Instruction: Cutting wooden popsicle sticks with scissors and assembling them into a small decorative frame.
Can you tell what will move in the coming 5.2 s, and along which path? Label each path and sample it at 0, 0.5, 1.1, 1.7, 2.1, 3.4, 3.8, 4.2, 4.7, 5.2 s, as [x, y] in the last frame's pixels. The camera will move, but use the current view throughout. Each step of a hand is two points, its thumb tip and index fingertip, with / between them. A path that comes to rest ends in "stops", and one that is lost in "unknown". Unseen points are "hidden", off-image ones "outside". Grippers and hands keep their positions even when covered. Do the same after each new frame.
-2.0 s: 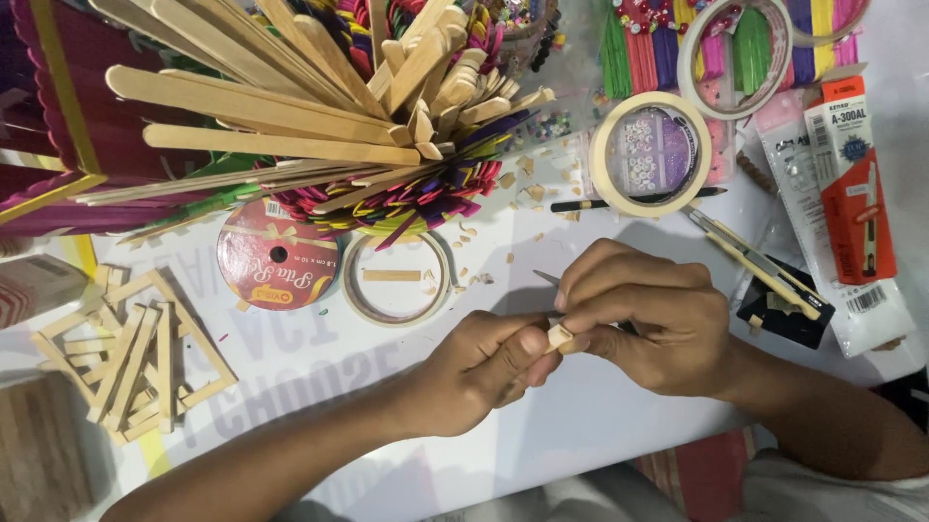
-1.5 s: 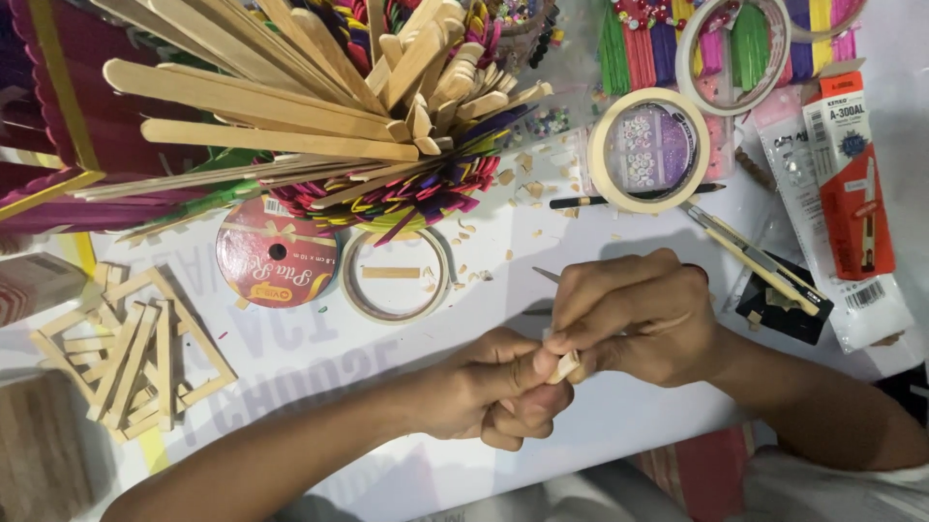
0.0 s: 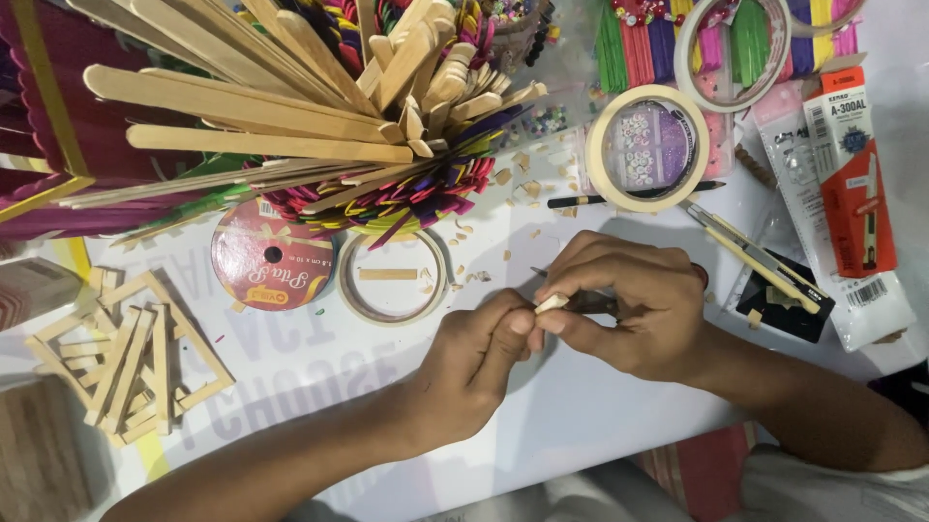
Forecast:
taped stack of cut wooden sticks: [550, 304] [547, 302] [545, 305] [535, 313] [536, 338] hidden hidden hidden hidden hidden
cream masking tape roll: [647, 148] [647, 148] [647, 148] [647, 148] [647, 148] [547, 300] [545, 314] [545, 344] [548, 324] [540, 314]
left hand: [523, 315]/[531, 348] [522, 314]/[534, 339] [522, 314]/[534, 338] [513, 320]/[528, 347] [518, 342]/[516, 330] [513, 309]/[526, 279] [507, 310]/[544, 268] [514, 302]/[526, 289] [616, 386]/[576, 298] [606, 371]/[564, 300]
right hand: [541, 317]/[548, 293] [555, 297]/[543, 286] [559, 294]/[547, 285] [547, 310]/[548, 296] [644, 215]/[644, 190] [567, 314]/[573, 256] [563, 338]/[585, 301] [616, 334]/[596, 311] [650, 321]/[625, 301] [612, 348]/[653, 332]

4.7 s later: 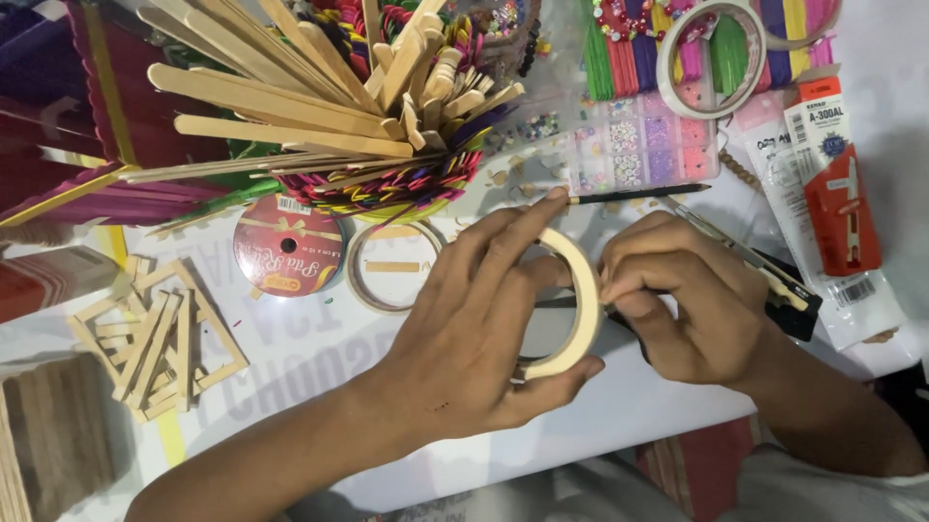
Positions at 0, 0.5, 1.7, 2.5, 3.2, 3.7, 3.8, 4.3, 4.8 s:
taped stack of cut wooden sticks: hidden hidden hidden hidden hidden [510, 299] [516, 295] [515, 279] [517, 294]
cream masking tape roll: [534, 302] [527, 293] [508, 280] [527, 306] [553, 323] [609, 155] [612, 151] [603, 162] [603, 162]
left hand: [598, 361]/[561, 280] [589, 348]/[552, 285] [571, 318]/[517, 264] [555, 355]/[545, 309] [554, 354]/[549, 327] [496, 295]/[489, 285] [479, 291]/[486, 289] [509, 287]/[484, 276] [514, 323]/[516, 281]
right hand: [626, 297]/[607, 284] [595, 327]/[630, 310] [582, 307]/[586, 248] [570, 351]/[574, 338] [605, 355]/[604, 348] [590, 199]/[623, 227] [590, 199]/[628, 227] [569, 300]/[567, 271] [554, 294]/[563, 282]

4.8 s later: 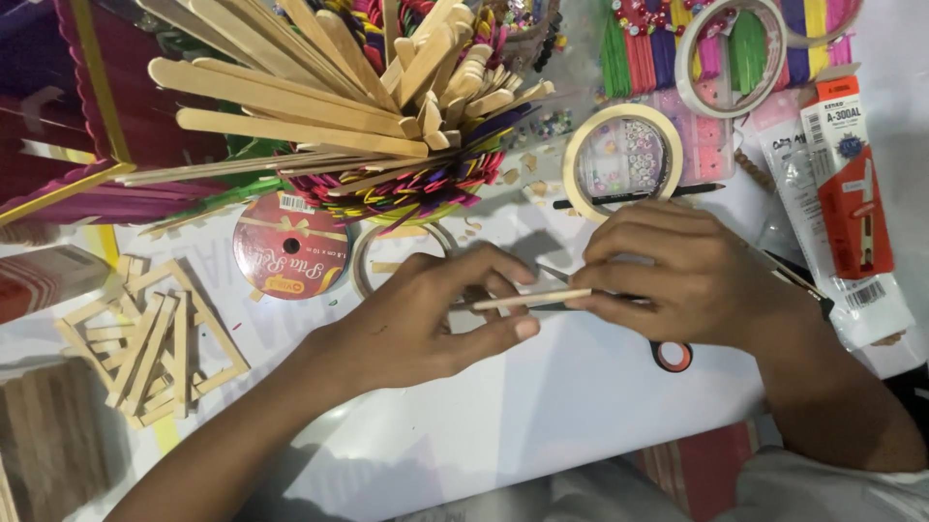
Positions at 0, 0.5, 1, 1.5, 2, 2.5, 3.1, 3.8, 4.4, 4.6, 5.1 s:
taped stack of cut wooden sticks: [531, 299] [540, 328] [543, 303] [533, 283] [540, 303] [552, 335] [558, 337] [529, 299] [535, 292] stops
left hand: [531, 329]/[530, 285] [548, 345]/[551, 332] [536, 321]/[544, 314] [526, 303]/[544, 293] [527, 315]/[545, 306] [538, 337]/[561, 344] [543, 336]/[553, 364] [518, 304]/[542, 293] [523, 305]/[541, 267] stops
right hand: [569, 298]/[579, 286] [566, 320]/[567, 313] [605, 272]/[573, 295] [571, 292]/[563, 283] [550, 320]/[562, 296] [556, 344]/[585, 337] [562, 338]/[595, 337] [595, 318]/[590, 306] [547, 310]/[564, 284] stops

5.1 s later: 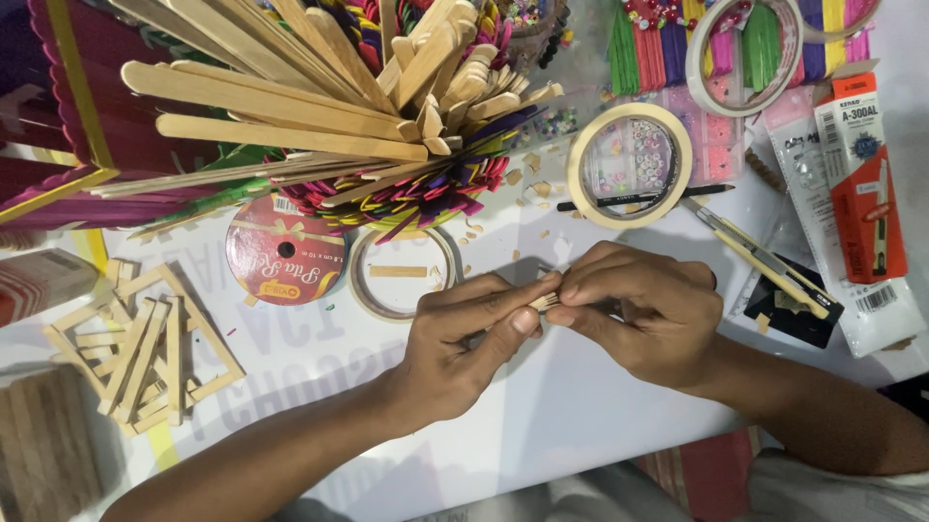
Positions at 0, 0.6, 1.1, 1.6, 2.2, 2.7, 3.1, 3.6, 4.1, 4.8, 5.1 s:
taped stack of cut wooden sticks: [544, 302] [547, 301] [547, 297] [558, 341] [565, 333] [551, 331] [552, 347] [558, 333] [553, 314] [517, 337] [494, 306]
left hand: [527, 315]/[550, 276] [537, 317]/[552, 276] [529, 311]/[525, 298] [536, 338]/[520, 345] [543, 334]/[538, 338] [520, 332]/[513, 345] [533, 338]/[533, 356] [536, 343]/[552, 348] [542, 328]/[530, 337] [498, 355]/[494, 339] [284, 353]/[260, 357]
right hand: [548, 316]/[571, 295] [552, 306]/[571, 288] [554, 305]/[563, 281] [555, 346]/[552, 311] [562, 341]/[550, 315] [556, 331]/[548, 305] [554, 354]/[549, 321] [560, 342]/[557, 316] [553, 316]/[551, 303] [535, 351]/[529, 350] [572, 310]/[559, 308]

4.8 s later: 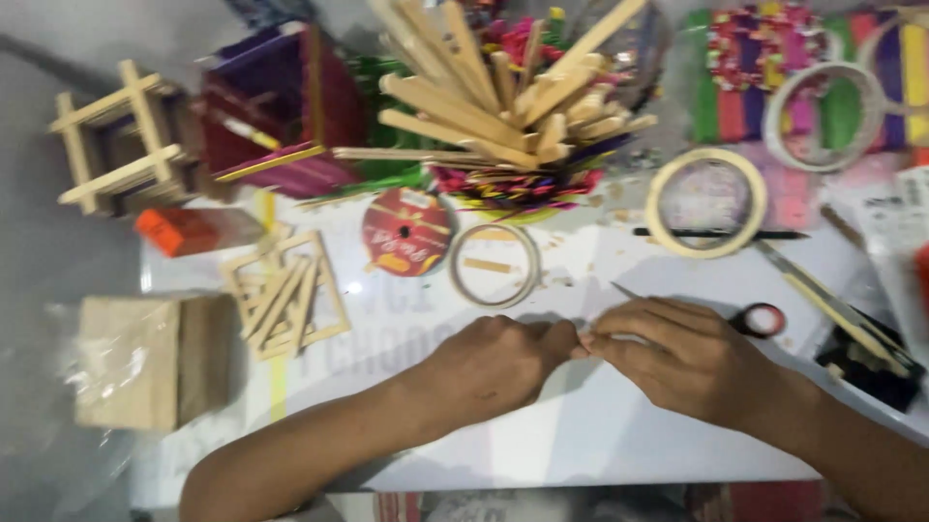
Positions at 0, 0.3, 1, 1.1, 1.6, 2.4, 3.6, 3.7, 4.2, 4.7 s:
taped stack of cut wooden sticks: [584, 339] [568, 307] [569, 314] [570, 314] [587, 292] [609, 281] [584, 271] [582, 269] [582, 280] [561, 297]
square wooden stick window frame: [287, 296] [287, 296] [299, 300] [295, 304] [484, 377] [557, 309] stops
bunch of narrow cut wooden sticks: [285, 302] [285, 302] [290, 287] [289, 287] [499, 364] [531, 319] [448, 320] [449, 318] [428, 314] [434, 306]
left hand: [562, 356]/[561, 343] [400, 306]/[382, 305] [311, 297]/[299, 281] [298, 306]/[288, 286] [473, 395]/[503, 368] [508, 342]/[508, 319] [523, 366]/[519, 345] [517, 362]/[515, 346] [403, 343]/[390, 327] [404, 340]/[392, 326]
right hand: [600, 351]/[596, 345] [638, 321]/[627, 316] [630, 328]/[631, 313] [631, 327]/[630, 311] [648, 306]/[655, 290] [659, 300]/[658, 283] [605, 346]/[606, 326] [602, 333]/[603, 319] [629, 326]/[600, 317] [610, 336]/[587, 327]

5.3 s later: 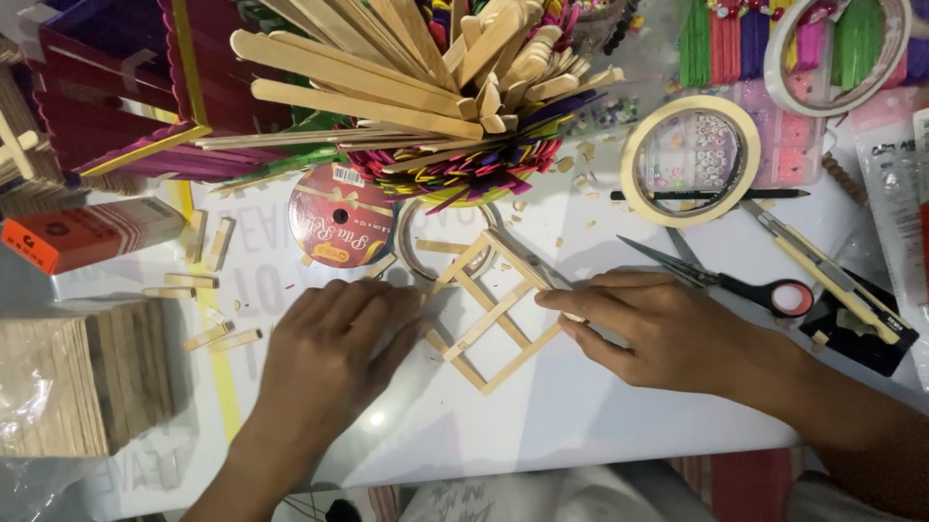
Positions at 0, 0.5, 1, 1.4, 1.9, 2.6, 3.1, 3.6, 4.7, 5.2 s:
taped stack of cut wooden sticks: [520, 262] [527, 267] [558, 260] [535, 275] [543, 306] [678, 249] [540, 361] [518, 348] [554, 335] [541, 332]
square wooden stick window frame: [489, 310] [522, 328] [537, 332] [528, 335] [567, 358] [560, 317] [520, 295] [494, 286] [585, 264] [569, 260]
left hand: [426, 317]/[409, 303] [461, 354]/[453, 329] [475, 287]/[460, 275] [480, 314]/[462, 291] [512, 339]/[504, 280] [518, 385]/[500, 391] [488, 377]/[479, 386] [485, 358]/[468, 374] [526, 348]/[525, 327] [517, 350]/[502, 319]
right hand: [570, 325]/[542, 300] [559, 308]/[562, 280] [599, 278]/[602, 257] [567, 291]/[559, 276] [575, 300]/[577, 286] [677, 274]/[697, 240] [585, 349]/[586, 335] [555, 332]/[552, 319] [595, 337]/[604, 338] [576, 341]/[569, 338]

